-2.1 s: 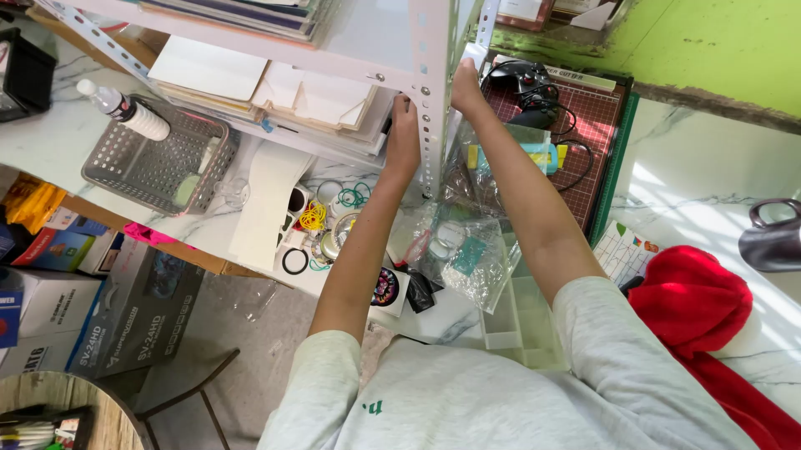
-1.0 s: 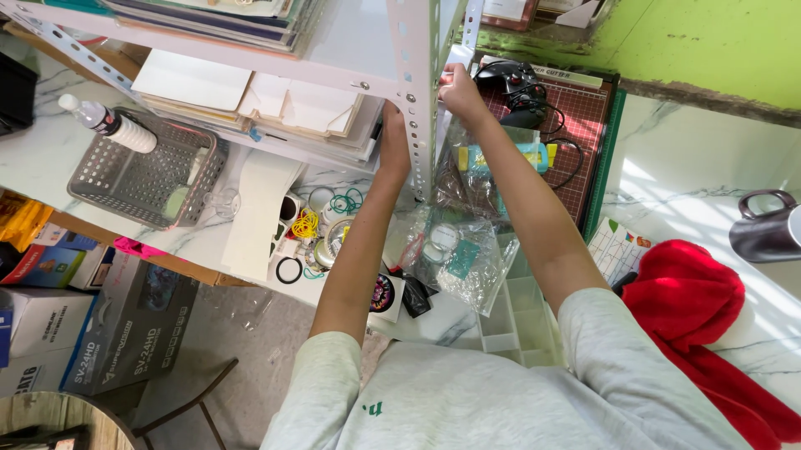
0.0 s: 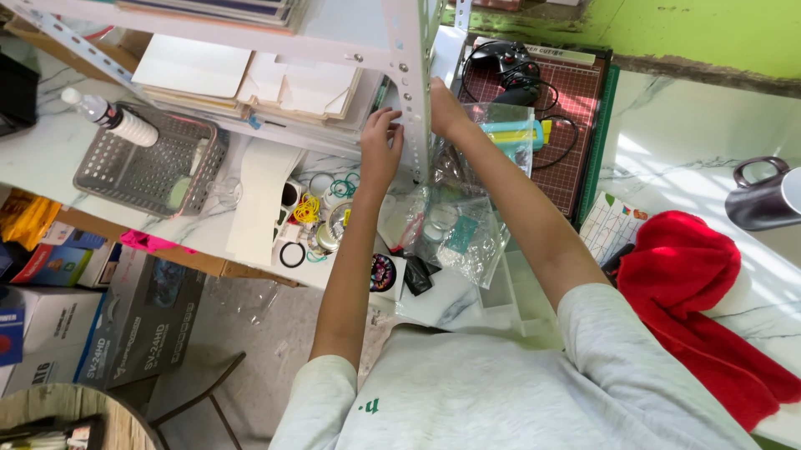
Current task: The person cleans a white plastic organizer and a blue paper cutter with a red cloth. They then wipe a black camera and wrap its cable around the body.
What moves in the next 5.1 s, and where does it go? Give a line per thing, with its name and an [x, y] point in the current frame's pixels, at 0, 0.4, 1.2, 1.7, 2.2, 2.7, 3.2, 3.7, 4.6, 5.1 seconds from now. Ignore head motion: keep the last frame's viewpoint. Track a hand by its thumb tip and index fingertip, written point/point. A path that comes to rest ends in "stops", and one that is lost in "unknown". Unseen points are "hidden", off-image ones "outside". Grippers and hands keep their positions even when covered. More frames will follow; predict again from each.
translucent white compartment organizer: [516, 300] [516, 300] [516, 300] [516, 300] [516, 300] [526, 272] [575, 325] [672, 247] outside outside
red cloth: [688, 300] [688, 300] [688, 300] [688, 300] [686, 316] [689, 316] [672, 321] stops
large clear plastic bag: [463, 222] [463, 222] [459, 152] [439, 158] [477, 167] [488, 155] stops
left hand: [399, 126]/[399, 112] [389, 196]/[392, 189] [464, 217]/[467, 206] [447, 217]/[455, 198] [522, 225]/[522, 196] [526, 262]/[506, 260] [560, 332]/[541, 337] [626, 260]/[622, 269] outside outside
right hand: [412, 105]/[411, 87] [425, 127]/[416, 108] [548, 317]/[546, 291] [652, 323]/[658, 298] [641, 318]/[651, 306] [709, 314]/[712, 312] [667, 373]/[678, 323] [689, 342]/[672, 303] outside outside

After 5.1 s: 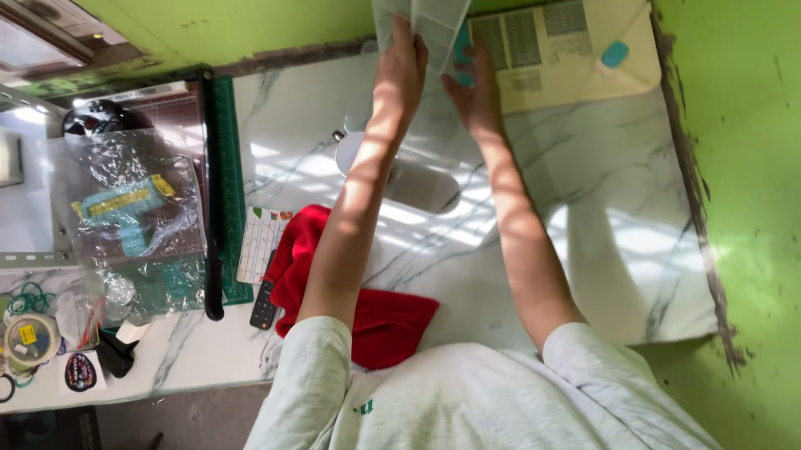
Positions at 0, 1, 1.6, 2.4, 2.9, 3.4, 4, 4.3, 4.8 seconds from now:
translucent white compartment organizer: [425, 27] [347, 9] [373, 9] [362, 19] [376, 13] [448, 9] [449, 37] stops
red cloth: [357, 300] [357, 300] [357, 300] [357, 300] [357, 300] [357, 300] [357, 300] [357, 300] [382, 288]
black mug with white interior: [352, 154] [352, 154] [352, 154] [352, 154] [352, 154] [352, 154] [352, 154] [352, 154] [383, 142]
clear rectangular plastic container: [401, 89] [438, 57] [442, 39] [430, 61] [462, 115] [480, 155] [480, 158] [462, 178] [462, 178]
left hand: [419, 40]/[404, 23] [355, 42]/[342, 39] [386, 40]/[382, 48] [374, 57]/[366, 61] [391, 53]/[386, 65] [450, 42]/[445, 53] [407, 104]/[406, 88] [310, 223]/[304, 210] [357, 262]/[350, 236]
right hand: [443, 78]/[474, 33] [467, 55]/[465, 20] [466, 28]/outside [427, 93]/[412, 91] [465, 159]/[452, 158] [483, 203]/[469, 205] [479, 215]/[470, 208] [414, 247]/[401, 219] [380, 180]/[363, 120]

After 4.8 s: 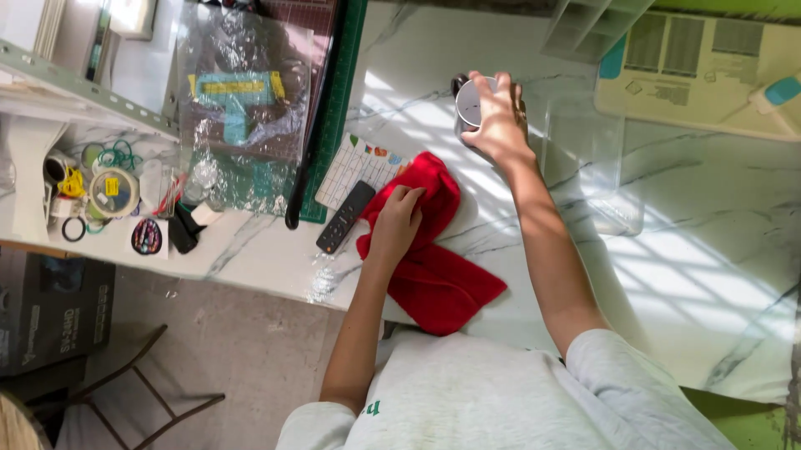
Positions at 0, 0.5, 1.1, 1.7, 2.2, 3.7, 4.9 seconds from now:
red cloth: [428, 247] [422, 231] [421, 227] [472, 244] [489, 224] [450, 197] [473, 227]
black mug with white interior: [476, 105] [475, 43] [520, 10] stops
clear rectangular plastic container: [595, 169] [595, 169] [595, 169] [595, 169] [549, 54] [432, 22] [432, 22]
small clear plastic bag: [328, 275] [328, 275] [328, 275] [328, 275] [328, 275] [328, 275] [329, 227]
left hand: [418, 212]/[420, 185] [428, 163]/[433, 144] [416, 149]/[415, 136] [495, 148]/[494, 146] [495, 105]/[493, 82] [421, 125]/[402, 95] [325, 217]/[319, 212]
right hand: [465, 140]/[472, 73] [488, 45]/[474, 7] [479, 137]/[494, 96] [523, 221]/[524, 196] [508, 153]/[521, 127] [450, 139]/[436, 122] [354, 206]/[356, 209]

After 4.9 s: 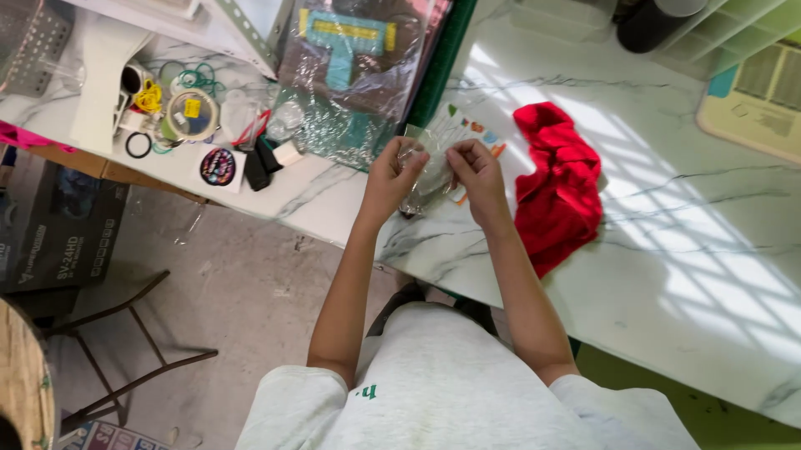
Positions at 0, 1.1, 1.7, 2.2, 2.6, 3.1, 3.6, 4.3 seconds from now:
small clear plastic bag: [432, 162] [278, 350] [123, 386] [1, 358] outside outside outside outside
left hand: [423, 155]/[416, 149] [312, 326]/[308, 317] [171, 348]/[172, 335] [42, 327]/[40, 325] outside outside outside outside
right hand: [453, 151]/[451, 155] [314, 329]/[317, 285] [183, 350]/[155, 331] [51, 303]/[44, 302] [15, 266]/[15, 264] outside outside outside

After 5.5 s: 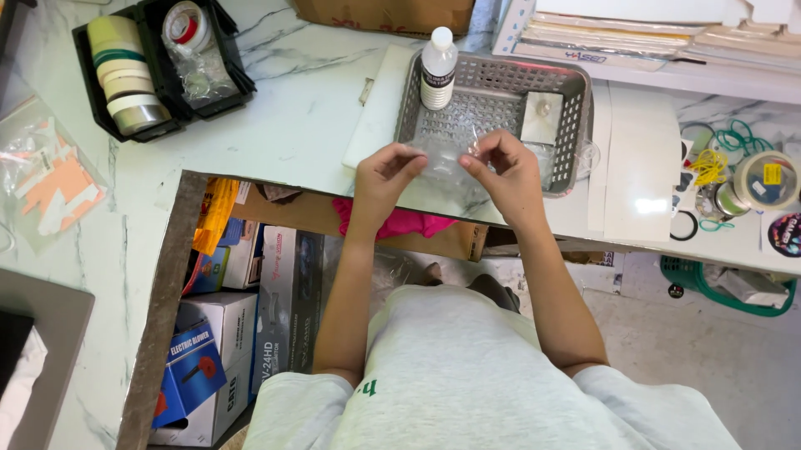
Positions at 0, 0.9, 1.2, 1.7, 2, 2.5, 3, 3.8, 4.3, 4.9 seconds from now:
small clear plastic bag: [447, 160] [446, 172] [441, 155] [445, 156] [452, 125] [442, 124] [443, 131] [456, 142] [463, 147] [457, 168]
left hand: [426, 166]/[424, 155] [430, 147]/[435, 139] [426, 149]/[424, 140] [434, 151]/[437, 143] [432, 155]/[429, 142] [432, 155]/[438, 156] [426, 153]/[430, 143] [442, 160]/[449, 154] [439, 158]/[426, 141] [448, 171]/[436, 153]
right hand: [459, 166]/[472, 159] [461, 153]/[462, 148] [474, 162]/[474, 147] [468, 166]/[468, 157] [483, 151]/[492, 132] [482, 141]/[482, 136] [470, 160]/[483, 135] [476, 160]/[485, 159] [483, 158]/[500, 153] [478, 179]/[481, 170]

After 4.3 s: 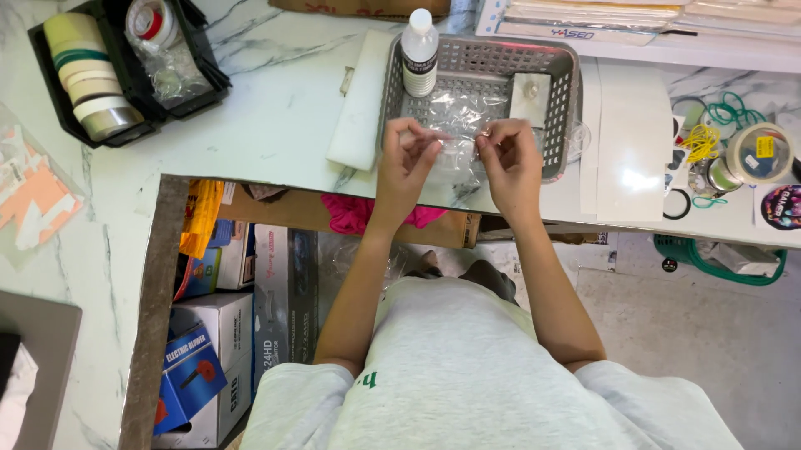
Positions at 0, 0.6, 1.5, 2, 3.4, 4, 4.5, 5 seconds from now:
small clear plastic bag: [458, 131] [453, 153] [474, 124] [460, 124] [467, 116] stops
left hand: [434, 144]/[421, 127] [444, 157]/[431, 138] [484, 115]/[484, 107] [453, 145]/[466, 104] [627, 186]/[632, 175] [769, 188]/[773, 177] outside outside
right hand: [479, 142]/[496, 136] [475, 164]/[477, 155] [477, 146]/[476, 135] [477, 131]/[470, 113] [638, 226]/[647, 221] outside outside outside

